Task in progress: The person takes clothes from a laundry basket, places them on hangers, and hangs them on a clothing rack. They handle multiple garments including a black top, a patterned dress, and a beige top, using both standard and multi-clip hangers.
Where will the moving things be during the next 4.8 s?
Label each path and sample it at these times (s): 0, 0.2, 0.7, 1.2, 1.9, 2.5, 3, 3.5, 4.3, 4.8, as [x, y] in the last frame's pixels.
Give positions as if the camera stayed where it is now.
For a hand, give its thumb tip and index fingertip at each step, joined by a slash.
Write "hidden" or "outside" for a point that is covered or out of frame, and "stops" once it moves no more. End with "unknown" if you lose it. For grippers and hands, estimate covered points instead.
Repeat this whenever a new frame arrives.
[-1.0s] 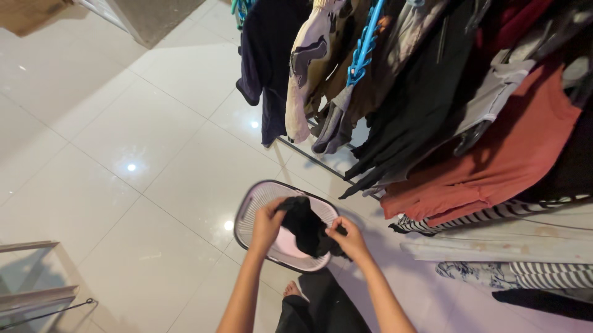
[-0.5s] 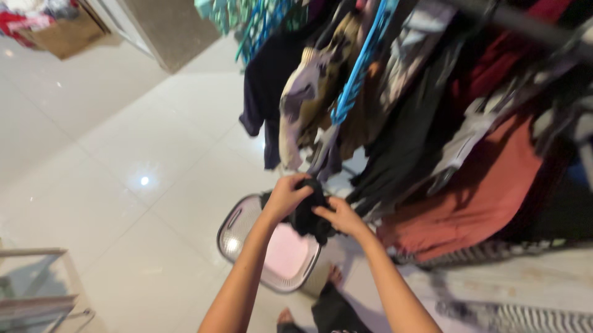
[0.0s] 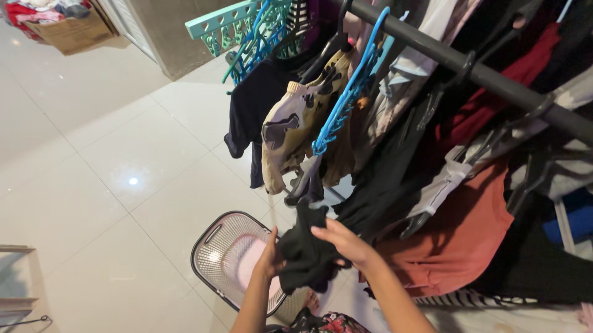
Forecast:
small black garment: [306, 252] [304, 247] [291, 230] [296, 216] [331, 180] [327, 181] [331, 181] [328, 169] [329, 167] [320, 171]
blue multi-clip hanger: [350, 93] [350, 93] [350, 93] [350, 93] [322, 95] [331, 99] [332, 94] [344, 94] [355, 89] [367, 81]
left hand: [275, 225]/[295, 233] [268, 209]/[276, 210] [282, 211]/[291, 200] [278, 186]/[288, 172] [316, 121]/[299, 115] [321, 126]/[317, 127] [321, 122]/[306, 115] [328, 127]/[326, 126] [326, 132]/[327, 129] [298, 195]/[310, 195]
right hand: [315, 228]/[306, 226] [321, 237]/[318, 237] [317, 230]/[322, 210] [327, 191]/[325, 195] [340, 162]/[340, 161] [335, 148]/[333, 157] [338, 146]/[336, 154] [333, 142]/[329, 148] [337, 138]/[334, 141] [338, 178]/[340, 167]

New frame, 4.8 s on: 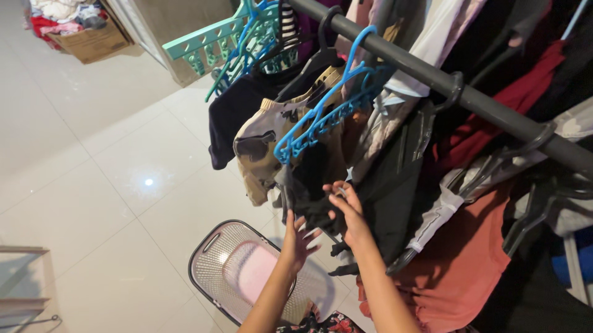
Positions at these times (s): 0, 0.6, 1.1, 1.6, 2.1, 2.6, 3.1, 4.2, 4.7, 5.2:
small black garment: [313, 190] [314, 216] [325, 207] [321, 227] [323, 218] [329, 203] [317, 183] [318, 189] [318, 187] [322, 177]
blue multi-clip hanger: [326, 113] [326, 113] [326, 113] [326, 113] [326, 113] [326, 113] [327, 109] [336, 114] [344, 115] [338, 115]
left hand: [292, 211]/[305, 212] [297, 209]/[306, 199] [303, 232]/[292, 220] [309, 236]/[316, 231] [328, 221]/[331, 202] [326, 186]/[320, 191] [297, 137]/[293, 126] [306, 142]/[315, 143] [310, 145]/[319, 147] [320, 179]/[308, 167]
right hand: [332, 198]/[335, 186] [329, 229]/[323, 221] [330, 225]/[327, 218] [329, 225]/[324, 220] [343, 217]/[331, 212] [331, 199]/[331, 190] [324, 179]/[330, 167] [320, 164]/[316, 161] [324, 158]/[322, 151] [323, 178]/[334, 160]

